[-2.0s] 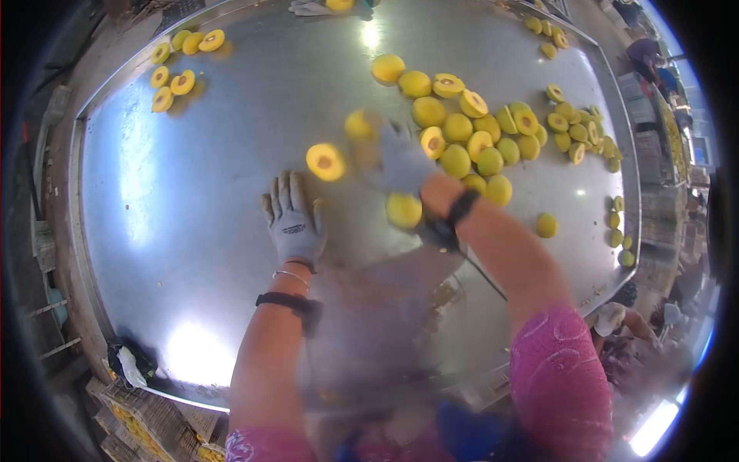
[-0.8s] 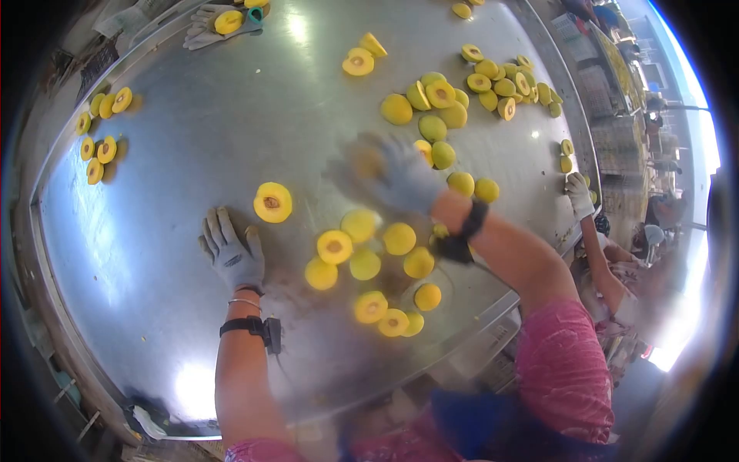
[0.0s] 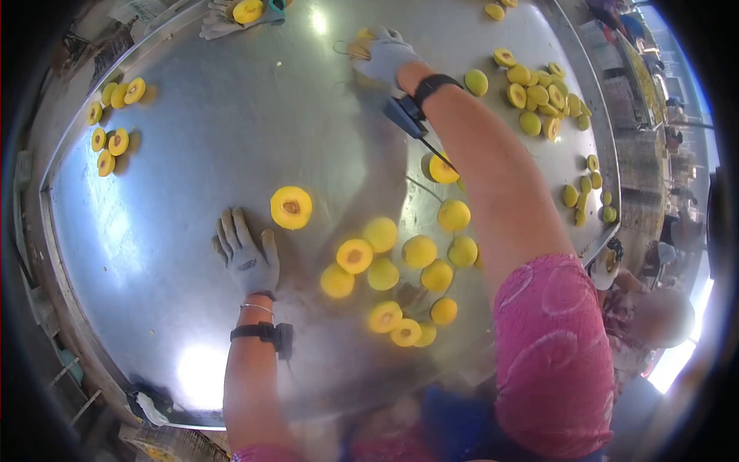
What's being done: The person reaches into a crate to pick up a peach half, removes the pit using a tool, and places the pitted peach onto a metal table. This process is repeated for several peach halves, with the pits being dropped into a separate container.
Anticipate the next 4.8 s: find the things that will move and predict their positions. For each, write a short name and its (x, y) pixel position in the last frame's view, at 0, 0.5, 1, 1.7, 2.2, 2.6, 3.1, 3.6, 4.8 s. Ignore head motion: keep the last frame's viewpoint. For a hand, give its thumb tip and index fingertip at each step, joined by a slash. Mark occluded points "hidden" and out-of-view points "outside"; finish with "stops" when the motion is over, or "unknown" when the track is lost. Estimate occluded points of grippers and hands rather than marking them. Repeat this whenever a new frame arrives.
pitting tool with metal loop: (352, 50) (462, 125) (485, 238) (459, 247) (524, 225) (450, 312) (412, 430) (382, 449) (371, 454)
large yellow peach half: (291, 207) (291, 207) (291, 207) (373, 251) (373, 326) (366, 347) (360, 446) (372, 452) (371, 456)
greenish peach half: (382, 274) (382, 274) (382, 274) (364, 293) (350, 348) stops
yellow peach half: (337, 281) (337, 281) (337, 281) (342, 299) (339, 352) (333, 357) (331, 355) stops
yellow peach half with pit: (354, 255) (354, 255) (354, 255) (366, 270) (362, 339) (355, 351) (360, 367) stops
yellow peach half with pit: (385, 316) (385, 316) (385, 316) (385, 316) (385, 316) (376, 337) (384, 371) stops
yellow peach half: (380, 234) (380, 234) (380, 234) (396, 256) (401, 313) (377, 321) stops
yellow peach half: (419, 251) (419, 251) (419, 251) (392, 282) (389, 332) (386, 336) hidden hidden hidden
yellow peach half: (436, 275) (436, 275) (436, 275) (436, 275) (436, 275) (407, 345) hidden hidden hidden
yellow peach half: (454, 215) (454, 215) (452, 247) (421, 271) (424, 317) (399, 325) (402, 401) (402, 401) hidden
yellow peach half with pit: (443, 169) (443, 169) (468, 249) (453, 261) (460, 281) hidden hidden hidden hidden
greenish peach half: (476, 82) (476, 82) (476, 82) (476, 82) (514, 208) (426, 279) (422, 322) stops
left hand: (265, 231)/(236, 209) (266, 229)/(238, 208) (265, 231)/(239, 209) (376, 251)/(370, 226) (371, 328)/(362, 299) (368, 348)/(354, 330) (351, 449)/(356, 440) (358, 456)/(371, 446) (358, 459)/(374, 450)
right hand: (361, 61)/(363, 39) (456, 138)/(457, 113) (480, 233)/(477, 211) (452, 264)/(456, 237) (512, 236)/(518, 218) (441, 324)/(448, 299) (404, 437)/(409, 422) (381, 454)/(379, 444) (374, 452)/(375, 456)

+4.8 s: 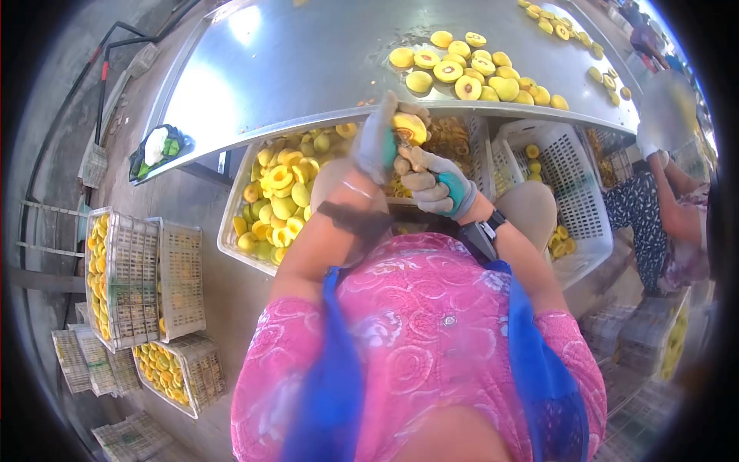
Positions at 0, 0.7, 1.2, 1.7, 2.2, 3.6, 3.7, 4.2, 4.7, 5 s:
pitting tool with metal loop: (406, 150) (438, 128) (447, 131) (430, 117) (424, 125) (429, 152) (427, 151) (430, 144) (439, 116) (433, 115)
greenish peach half: (419, 82) (419, 82) (422, 62) (409, 102) (414, 113) hidden hidden hidden hidden hidden
yellow peach half: (402, 58) (402, 58) (402, 58) (402, 58) (402, 58) (402, 58) (402, 58) (401, 65) (420, 93) (420, 105)
left hand: (389, 92)/(420, 111) (408, 85)/(392, 72) (419, 72)/(421, 65) (400, 86)/(417, 86) (399, 101)/(419, 98) (309, 97)/(305, 93) (361, 76)/(349, 62) (406, 73)/(400, 56) (408, 78)/(425, 80) (412, 91)/(426, 96)
right hand: (414, 148)/(413, 165) (443, 134)/(431, 144) (451, 128)/(433, 141) (429, 122)/(422, 133) (423, 131)/(415, 132) (431, 150)/(421, 159) (430, 148)/(421, 158) (432, 146)/(417, 160) (443, 114)/(426, 132) (435, 121)/(426, 133)

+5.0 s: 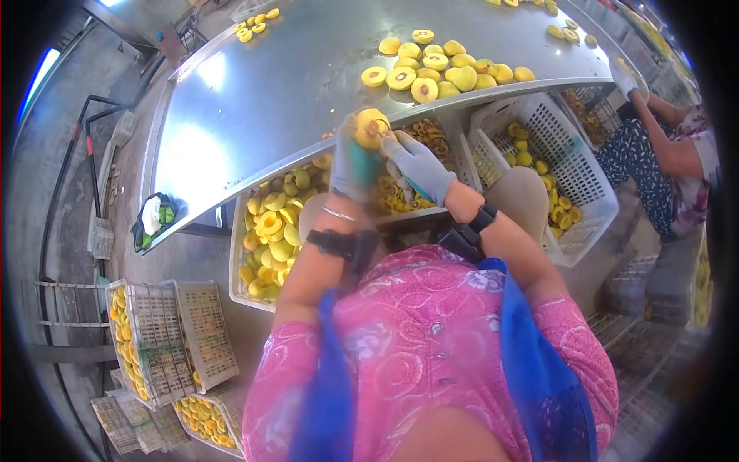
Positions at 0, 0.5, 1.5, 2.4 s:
pitting tool with metal loop: (385, 135) (390, 140) (394, 159) (367, 189)
yellow peach half: (371, 127) (373, 134) (379, 150) (364, 171)
left hand: (358, 116)/(374, 117) (358, 131)/(368, 114) (362, 131)/(385, 136) (337, 139)/(370, 154)
right hand: (386, 141)/(383, 154) (387, 143)/(381, 151) (389, 167)/(396, 161) (371, 183)/(372, 206)

